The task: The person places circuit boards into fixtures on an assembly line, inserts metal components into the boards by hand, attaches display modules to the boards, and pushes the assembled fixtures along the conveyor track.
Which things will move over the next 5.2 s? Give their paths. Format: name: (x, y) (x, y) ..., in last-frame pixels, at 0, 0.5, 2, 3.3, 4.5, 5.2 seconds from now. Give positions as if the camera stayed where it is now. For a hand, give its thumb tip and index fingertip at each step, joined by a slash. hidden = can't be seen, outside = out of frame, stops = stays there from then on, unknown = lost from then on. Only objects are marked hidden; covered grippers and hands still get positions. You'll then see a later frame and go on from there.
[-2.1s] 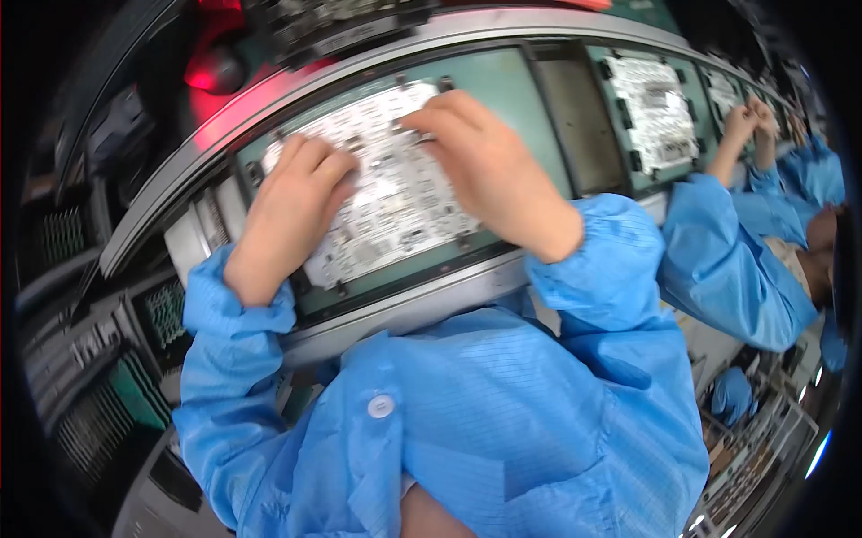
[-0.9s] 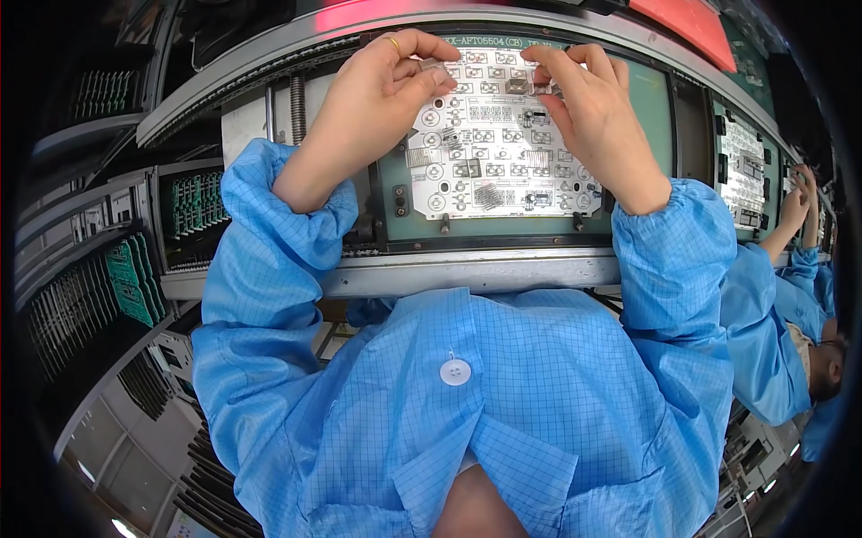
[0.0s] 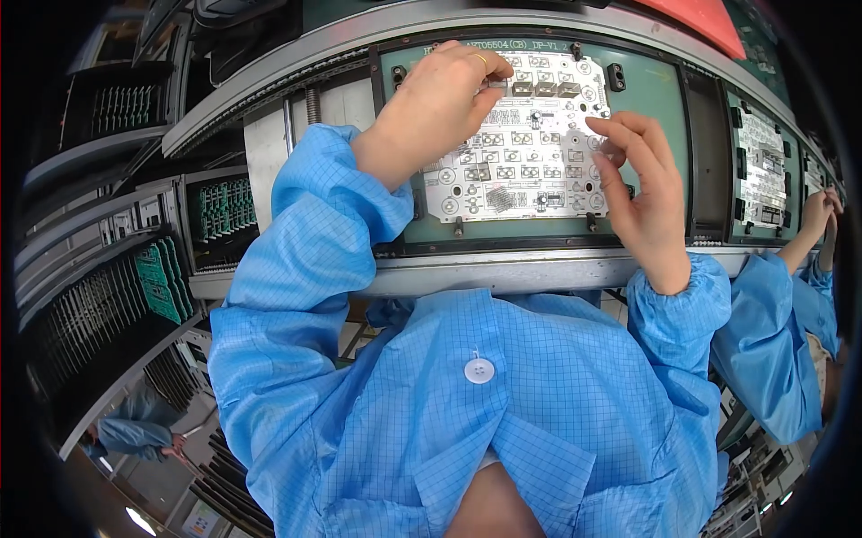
small metal component: (497, 85) (498, 90) (526, 90) stops
small metal component: hidden hidden (477, 167) (525, 167) (576, 170) (564, 171)
small metal component: hidden hidden hidden (570, 172) (588, 171) (588, 171)
left hand: (499, 93)/(504, 72) (499, 98)/(503, 74) (478, 158)/(489, 151) (527, 180)/(530, 157) (548, 183)/(567, 160) (469, 175)/(475, 135)
right hand: (601, 161)/(592, 126) (613, 165)/(606, 134) (574, 200)/(556, 167) (584, 181)/(562, 147) (610, 182)/(610, 141) (604, 178)/(597, 144)

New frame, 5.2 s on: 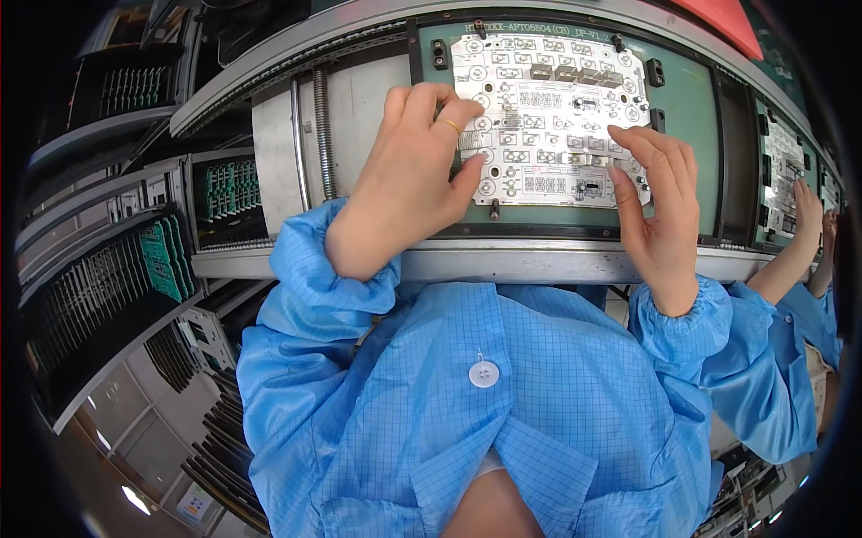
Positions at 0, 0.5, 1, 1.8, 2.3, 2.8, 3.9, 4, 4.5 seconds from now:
small metal component: hidden hidden (591, 96) (584, 138) (567, 151) (555, 155) stops
left hand: (476, 158)/(484, 116) (519, 131)/(522, 112) (470, 153)/(468, 119) outside (382, 49)/(364, 24) (460, 2)/outside outside outside outside
right hand: (623, 170)/(616, 132) (584, 167)/(578, 124) (621, 106)/(617, 78) (603, 156)/(593, 127) (581, 164)/(553, 126) unknown

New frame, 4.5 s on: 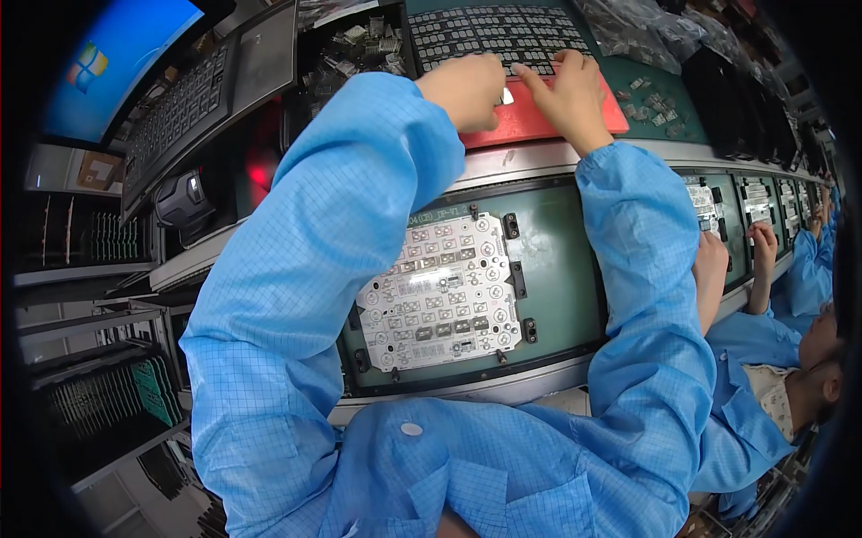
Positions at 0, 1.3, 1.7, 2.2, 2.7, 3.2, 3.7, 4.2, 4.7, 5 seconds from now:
black and white segment display module: hidden hidden hidden (612, 85) (526, 212) (508, 199) stops
black and white segment display module: (504, 95) (511, 112) (487, 98) (388, 201) (271, 359) (266, 382) (273, 380) (277, 381) stops
left hand: (483, 114)/(481, 82) (480, 113)/(474, 91) (491, 111)/(472, 102) (402, 99)/(420, 72) (276, 378)/(278, 313) (267, 396)/(262, 347) (273, 394)/(266, 338) (278, 396)/(275, 348) stops
right hand: (514, 72)/(556, 51) (500, 88)/(526, 50) (511, 78)/(545, 52) (623, 77)/(565, 75) (467, 299)/(463, 258) (452, 294)/(437, 272) (432, 305)/(418, 287) (447, 293)/(432, 273) stops

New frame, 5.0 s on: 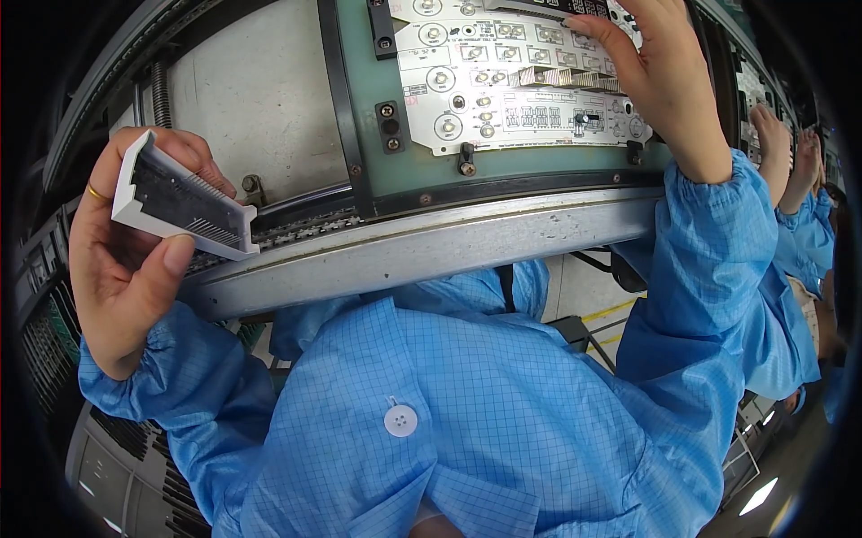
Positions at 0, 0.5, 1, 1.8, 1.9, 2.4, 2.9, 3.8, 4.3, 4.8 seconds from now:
green fixture with black frame: (536, 63) (536, 63) (536, 63) (536, 63) (536, 63) (536, 63) (536, 63) (619, 71) (582, 33) (596, 13)
white circuit board: (525, 55) (525, 55) (525, 55) (525, 55) (525, 55) (525, 55) (525, 55) (590, 54) (566, 26) (582, 15)
black and white segment display module: (555, 5) (547, 0) outside stops
black and white segment display module: (185, 199) (181, 198) (497, 292) (572, 110) (569, 108) (571, 105) (575, 102) (640, 97) stops
left hand: (189, 253)/(192, 145) (187, 252)/(190, 143) (446, 316)/(490, 228) (276, 240)/(269, 174) (264, 244)/(260, 181) (271, 243)/(271, 193) (280, 212)/(278, 174) (413, 175)/(456, 107) (380, 143)/(357, 66) outside
right hand: (584, 27)/outside (583, 23)/outside (506, 342)/(510, 297) (586, 142)/(600, 122) (588, 140)/(602, 122) (588, 134)/(601, 115) (610, 125)/(612, 100) (499, 270)/(505, 260) (472, 270)/(453, 244) (210, 313)/(208, 313)

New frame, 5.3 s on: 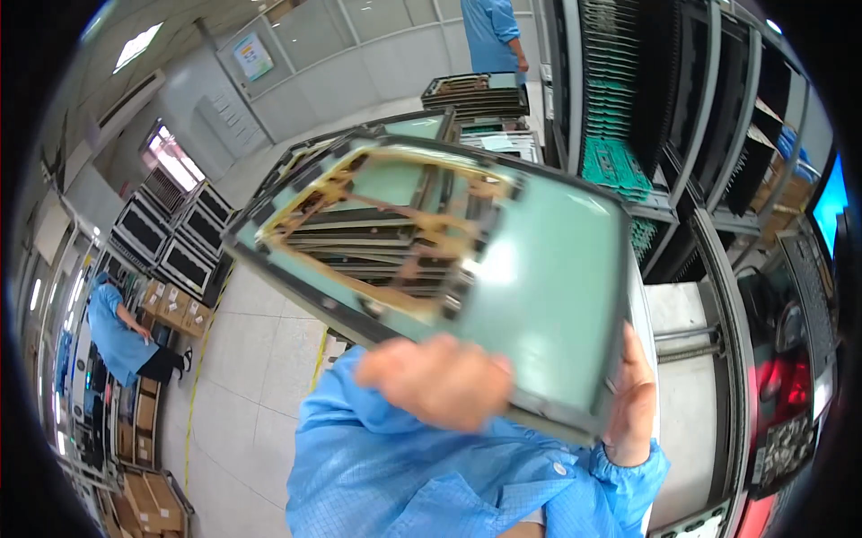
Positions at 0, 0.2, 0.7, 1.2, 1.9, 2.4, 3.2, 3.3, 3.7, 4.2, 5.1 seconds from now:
green fixture with black frame: (438, 262) (602, 309) (716, 399) (688, 399) (678, 412) stops
white circuit board with green back: (617, 167) (617, 167) (617, 167) (617, 167) (618, 170) (602, 166) (708, 287) (750, 351) (770, 422) (708, 383) (687, 392)
left hand: (503, 363)/(497, 356) (605, 450)/(627, 435) (714, 279)/(704, 304) (699, 301)/(683, 317) (592, 189)/(589, 166) (579, 182)/(580, 167) (672, 234)/(702, 235) (741, 272)/(758, 274) (803, 337)/(788, 344) (744, 388)/(744, 359) (705, 407)/(728, 394)
right hand: (648, 381)/(617, 315) (688, 420)/(678, 387) (688, 494)/(709, 483) unknown

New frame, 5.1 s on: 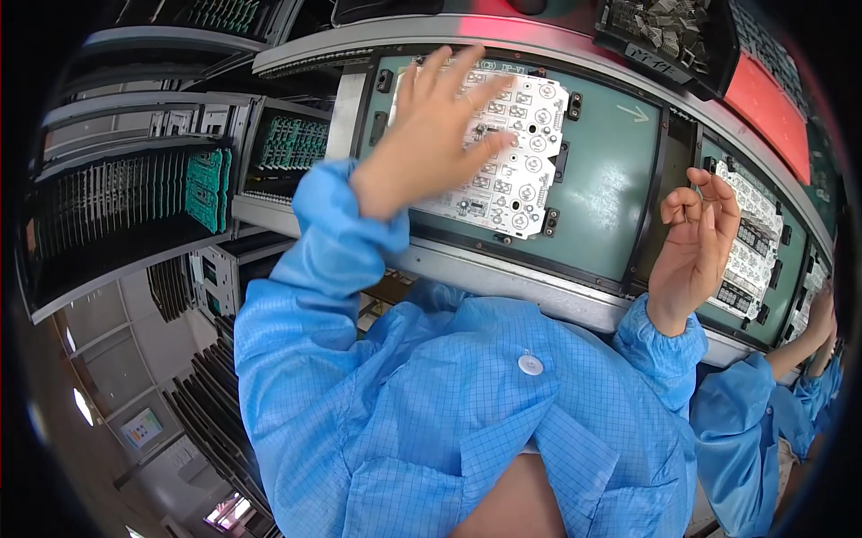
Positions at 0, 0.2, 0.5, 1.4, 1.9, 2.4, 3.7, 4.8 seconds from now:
left hand: (508, 141)/(509, 85) (503, 163)/(511, 111) (511, 156)/(514, 107) (519, 200)/(502, 131) (506, 188)/(493, 127) (420, 219)/(411, 204) (522, 226)/(530, 226) (469, 236)/(480, 225)
right hand: (710, 213)/(712, 171) (706, 211)/(706, 167) (663, 187)/(656, 150) (520, 69)/(467, 53) (469, 79)/(451, 50) (562, 205)/(506, 175) (668, 215)/(637, 174) (663, 19)/outside

